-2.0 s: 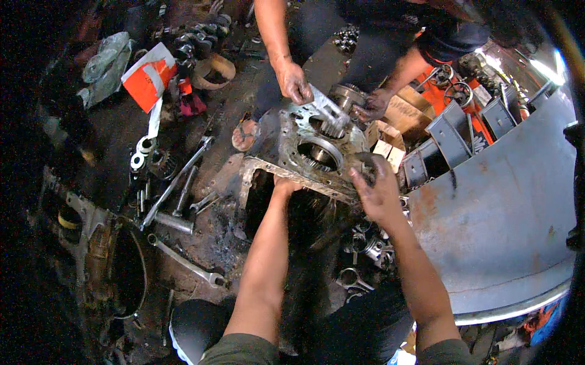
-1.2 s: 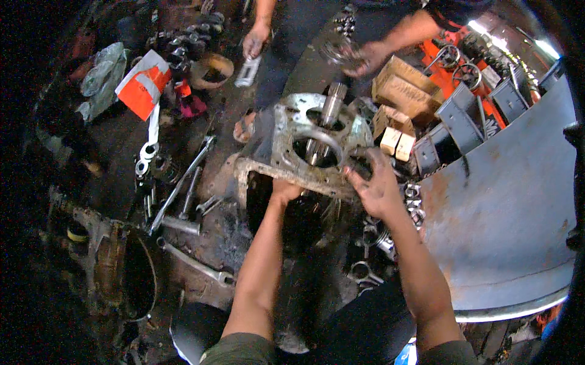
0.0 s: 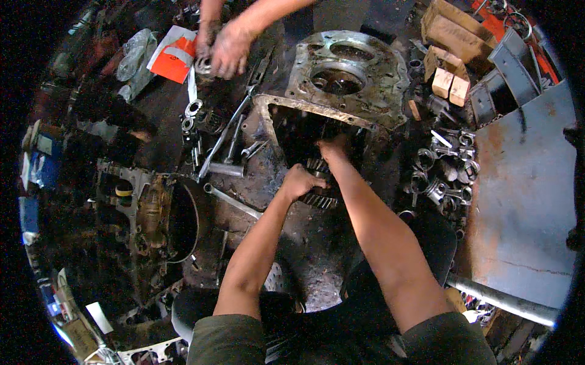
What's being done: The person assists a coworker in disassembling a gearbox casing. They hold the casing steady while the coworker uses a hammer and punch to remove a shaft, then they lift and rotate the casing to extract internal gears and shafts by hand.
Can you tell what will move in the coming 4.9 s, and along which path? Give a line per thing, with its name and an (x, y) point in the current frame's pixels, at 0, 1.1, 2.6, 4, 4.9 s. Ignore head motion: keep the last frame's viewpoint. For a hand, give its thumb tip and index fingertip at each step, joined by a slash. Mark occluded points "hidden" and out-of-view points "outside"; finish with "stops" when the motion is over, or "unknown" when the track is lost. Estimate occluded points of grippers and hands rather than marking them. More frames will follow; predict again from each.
steel gear shaft: (320, 175) (243, 220) (206, 138) stops
metal gearbox casing: (331, 108) (331, 108) (331, 108) (358, 71) (336, 49)
left hand: (321, 185)/(318, 182) (267, 255)/(246, 254) (241, 210)/(237, 203) (328, 170)/(326, 167) (308, 173)/(304, 179)
right hand: (311, 132)/(326, 129) (251, 219)/(255, 217) (224, 207)/(227, 195) (369, 152)/(367, 127) (351, 119)/(340, 105)

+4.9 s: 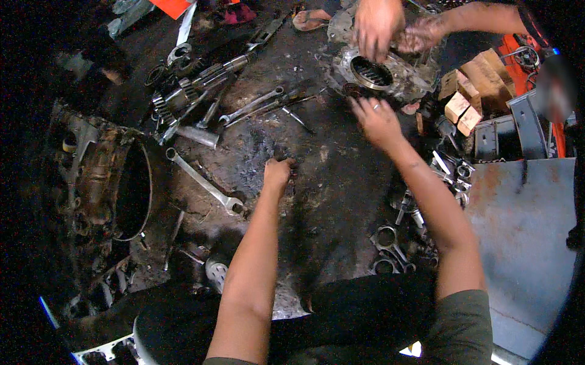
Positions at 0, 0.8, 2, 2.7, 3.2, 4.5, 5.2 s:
steel hammer with cylindrical head: (199, 132) (199, 132) (192, 162) (351, 55) outside outside outside
small dark gear: hidden (239, 177) (145, 82) (262, 39) (240, 20) (188, 32) (189, 33)
left hand: (292, 161)/(284, 166) (247, 175)/(243, 180) (162, 82)/(153, 74) (295, 82)/(297, 42) (264, 40)/outside (206, 50)/(193, 14) (212, 50)/(195, 18)
right hand: (364, 114)/(357, 95) (278, 156)/(274, 145) (207, 161)/(220, 154) (347, 123)/(345, 44) outside outside outside

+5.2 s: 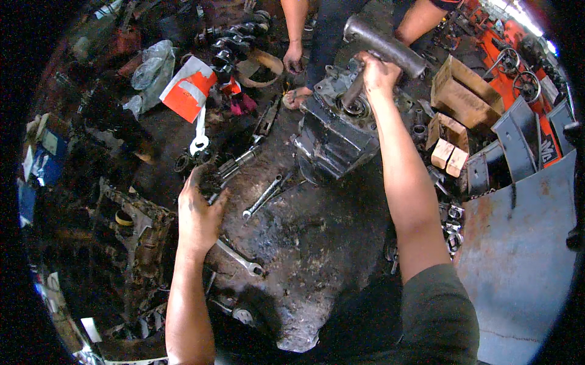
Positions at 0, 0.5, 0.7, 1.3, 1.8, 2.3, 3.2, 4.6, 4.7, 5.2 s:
steel hammer with cylindrical head: (382, 51) (396, 46) (384, 49) (394, 48) (402, 45) (387, 50) (379, 48) (440, 131) (356, 185) (265, 230)
small dark gear: (208, 180) (205, 182) (208, 181) (197, 187) (193, 187) (188, 191) (174, 197) (181, 180) (180, 181) (177, 197)
left hand: (224, 191)/(209, 168) (221, 189)/(200, 166) (221, 188)/(203, 167) (215, 194)/(197, 170) (212, 195)/(193, 172) (205, 198)/(187, 177) (191, 200)/(175, 181) (199, 187)/(184, 169) (197, 185)/(183, 170) (194, 201)/(179, 182)
right hand: (361, 50)/(367, 49) (373, 47)/(379, 47) (363, 50)/(367, 48) (372, 49)/(375, 44) (372, 49)/(374, 44) (368, 50)/(371, 46) (360, 47)/(364, 44) (427, 124)/(407, 109) (345, 204)/(337, 187) (264, 241)/(271, 240)

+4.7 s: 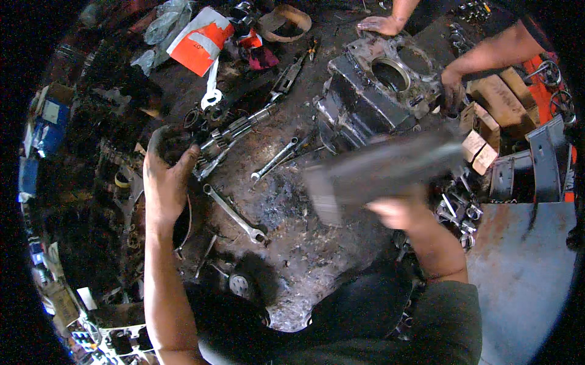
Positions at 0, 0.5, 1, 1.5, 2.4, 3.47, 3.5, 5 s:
steel hammer with cylindrical head: (384, 173) (273, 195) (289, 205) stops
small dark gear: (174, 146) (164, 159) (218, 137) (240, 156) (247, 152) (218, 134) (208, 130) (202, 107)
left hand: (193, 151)/(179, 133) (188, 170)/(173, 146) (238, 161)/(228, 137) (255, 179)/(246, 160) (259, 170)/(247, 160) (226, 156)/(211, 150) (220, 153)/(204, 146) (155, 185)/(138, 169)
right hand: (367, 195)/(360, 172) (271, 208)/(278, 206) (342, 220)/(350, 215) (344, 208)/(345, 206) (332, 196)/(336, 194) (335, 198)/(335, 190) (335, 198)/(335, 190) (283, 84)/(295, 87)

